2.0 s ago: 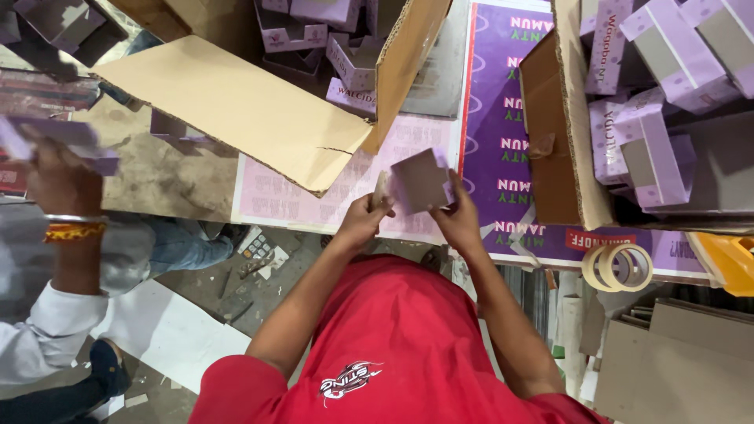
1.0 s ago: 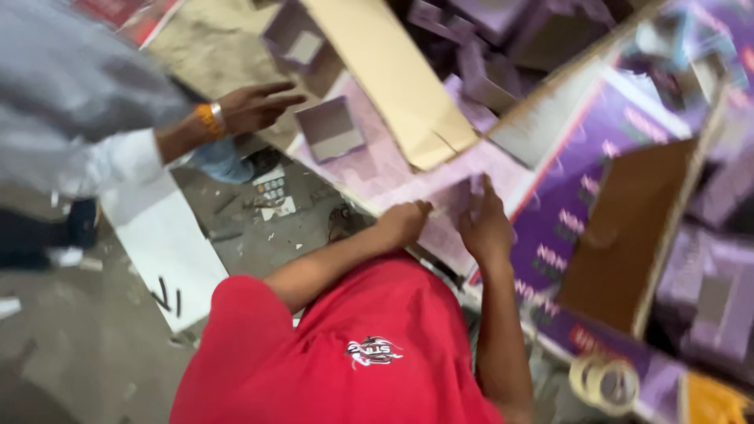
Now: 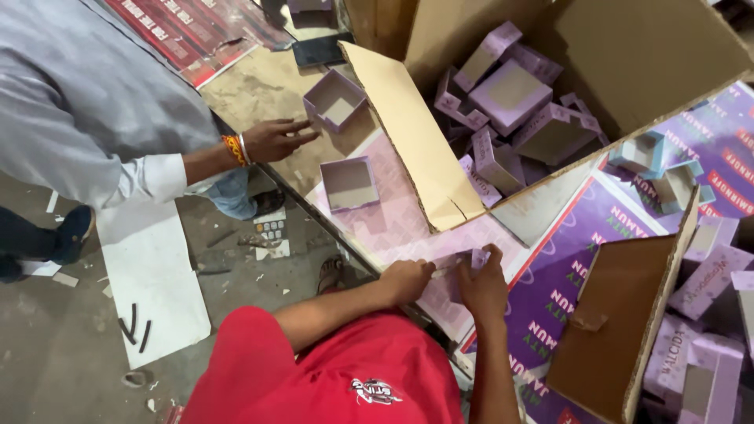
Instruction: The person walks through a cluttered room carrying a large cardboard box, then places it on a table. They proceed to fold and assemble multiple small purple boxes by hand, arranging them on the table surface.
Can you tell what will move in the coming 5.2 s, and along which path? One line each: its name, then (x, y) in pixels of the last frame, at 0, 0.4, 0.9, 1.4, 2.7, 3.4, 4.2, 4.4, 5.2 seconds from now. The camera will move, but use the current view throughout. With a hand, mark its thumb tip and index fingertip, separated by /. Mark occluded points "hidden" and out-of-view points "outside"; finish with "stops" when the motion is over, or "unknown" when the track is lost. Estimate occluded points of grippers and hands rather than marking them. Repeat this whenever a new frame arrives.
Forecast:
flat sanding stick: (438, 271) (442, 272) (452, 255) (447, 256) (450, 254) hidden hidden (432, 295) (461, 247)
left hand: (423, 279)/(426, 273) (424, 279)/(431, 273) (441, 262)/(441, 256) (440, 262)/(444, 256) (438, 263)/(450, 259) (442, 269)/(441, 260) (429, 291)/(437, 286) (421, 297)/(425, 291) (456, 245)/(468, 240)
right hand: (462, 260)/(489, 246) (462, 258)/(490, 247) (461, 261)/(481, 248) (462, 258)/(481, 249) (461, 258)/(479, 247) (461, 257)/(479, 247) (461, 253)/(478, 246) (482, 256)/(497, 246) (436, 292)/(451, 293)

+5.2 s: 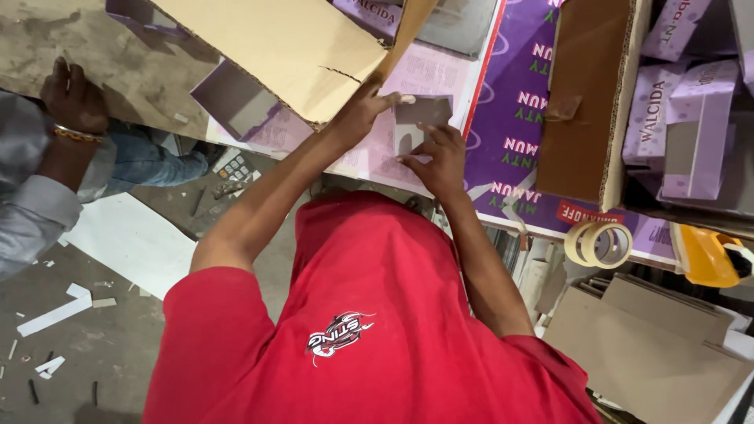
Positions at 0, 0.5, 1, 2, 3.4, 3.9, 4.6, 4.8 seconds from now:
small purple box: (422, 122) (418, 126) (423, 117) (401, 135) (406, 129) (399, 124) (399, 136) (400, 141)
flat sanding stick: (402, 100) (395, 163) (371, 145) (411, 119) (400, 118) (419, 140) (370, 109) (369, 121)
left hand: (395, 101)/(405, 88) (372, 176)/(391, 162) (360, 158)/(365, 142) (403, 136)/(412, 117) (391, 128)/(398, 114) (400, 136)/(403, 124) (378, 116)/(358, 105) (384, 138)/(360, 116)
right hand: (400, 161)/(414, 154) (405, 164)/(415, 154) (400, 148)/(410, 145) (412, 155)/(407, 157) (430, 136)/(423, 153) (421, 145)/(411, 150) (396, 172)/(401, 167) (390, 187)/(394, 180)

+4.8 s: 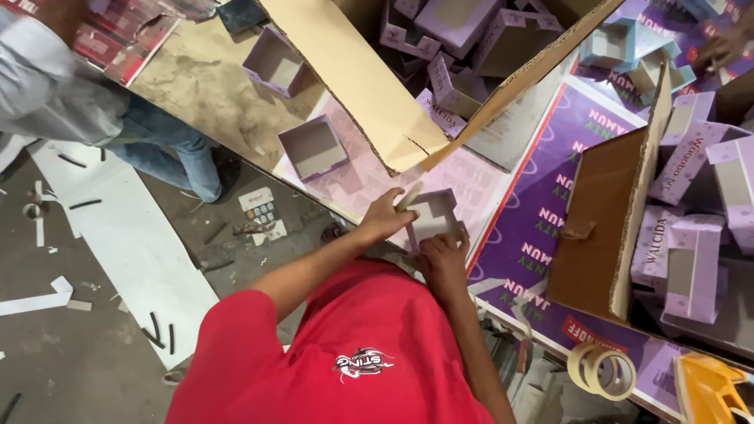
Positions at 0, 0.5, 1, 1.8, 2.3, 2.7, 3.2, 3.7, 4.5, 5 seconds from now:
small purple box: (432, 219) (437, 234) (455, 239) (441, 231) (444, 228) (445, 228) (441, 229) (445, 225) (480, 233) (456, 213)
flat sanding stick: (409, 197) (405, 205) (420, 210) (416, 216) (424, 221) (437, 214) hidden hidden (426, 203) (463, 243)
left hand: (419, 213)/(402, 191) (417, 223)/(414, 216) (422, 220)/(418, 211) (410, 226)/(409, 221) (403, 222)/(412, 220) (420, 219)/(428, 211) (425, 231)/(429, 226) (409, 259)/(415, 253) (413, 208)/(416, 201) (445, 243)/(458, 232)
right hand: (413, 256)/(419, 251) (453, 245)/(482, 227) (477, 251)/(500, 215) (456, 231)/(466, 200) (457, 232)/(466, 201) (457, 233)/(465, 203) (455, 235)/(464, 201) (458, 230)/(469, 201) (437, 240)/(458, 230) (454, 249)/(456, 238)

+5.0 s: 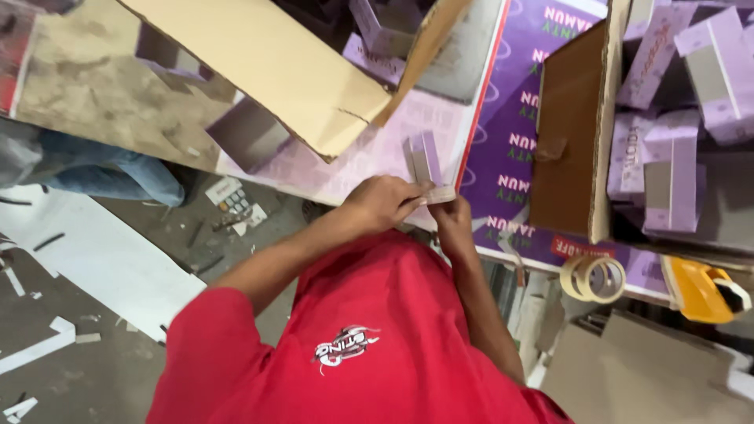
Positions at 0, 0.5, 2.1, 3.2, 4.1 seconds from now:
small purple box: (249, 134) (249, 134) (249, 134) (246, 131) (390, 161)
flat sanding stick: (436, 196) (424, 164) (387, 195) hidden (389, 168)
left hand: (418, 200)/(428, 185) (414, 159)/(415, 157) (378, 201)/(383, 185) (283, 164)/(266, 149) (387, 172)/(385, 163)
right hand: (429, 200)/(430, 188) (419, 190)/(415, 182) outside (591, 275)/(628, 295) (390, 180)/(414, 132)

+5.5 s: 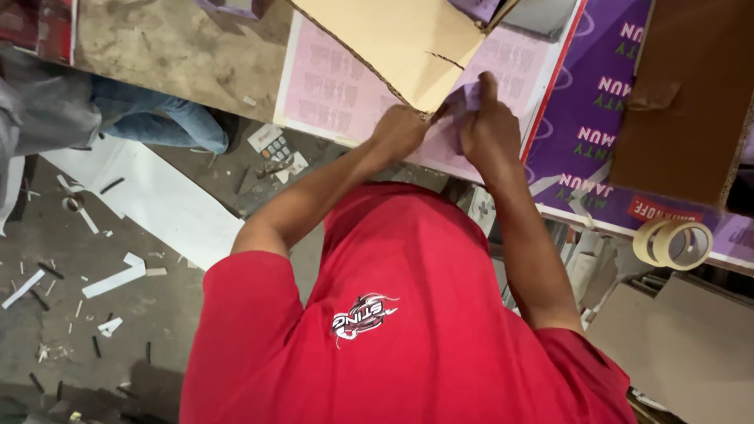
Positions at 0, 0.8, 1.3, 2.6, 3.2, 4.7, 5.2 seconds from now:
small purple box: (462, 114) (498, 110) (497, 111) (505, 122) (483, 127) (425, 125) (427, 126)
flat sanding stick: (437, 114) (461, 112) (459, 113) (466, 73) (490, 137) (432, 137) (431, 152)
left hand: (432, 119)/(448, 106) (460, 122)/(469, 108) (453, 129)/(468, 107) (467, 86)/(481, 65) (479, 131)/(490, 117) (436, 147)/(424, 122) (420, 152)/(423, 134)
right hand: (471, 108)/(489, 69) (505, 112)/(513, 79) (506, 109)/(510, 76) (455, 156)/(476, 155) (485, 155)/(484, 146) (746, 373)/(748, 340) unknown

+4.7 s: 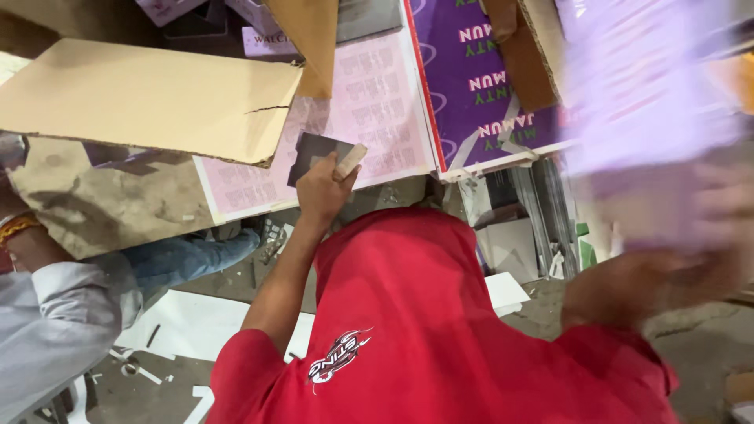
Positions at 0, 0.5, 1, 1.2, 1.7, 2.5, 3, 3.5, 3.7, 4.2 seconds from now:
small purple box: (320, 161) (322, 161) (322, 160) (334, 149) (385, 148) (367, 113) (364, 113) (398, 113) (400, 114) (396, 121)
flat sanding stick: (350, 161) (356, 174) (345, 192) (359, 186) (310, 158) hidden hidden (363, 152) (352, 122) (375, 126)
left hand: (358, 168)/(336, 154) (346, 180)/(339, 164) (327, 204)/(329, 194) (341, 193)/(343, 189) (354, 171)/(354, 167) (357, 123)/(356, 115) (361, 125)/(362, 104) (354, 164)/(358, 157) (340, 141)/(343, 120) (357, 148)/(369, 127)

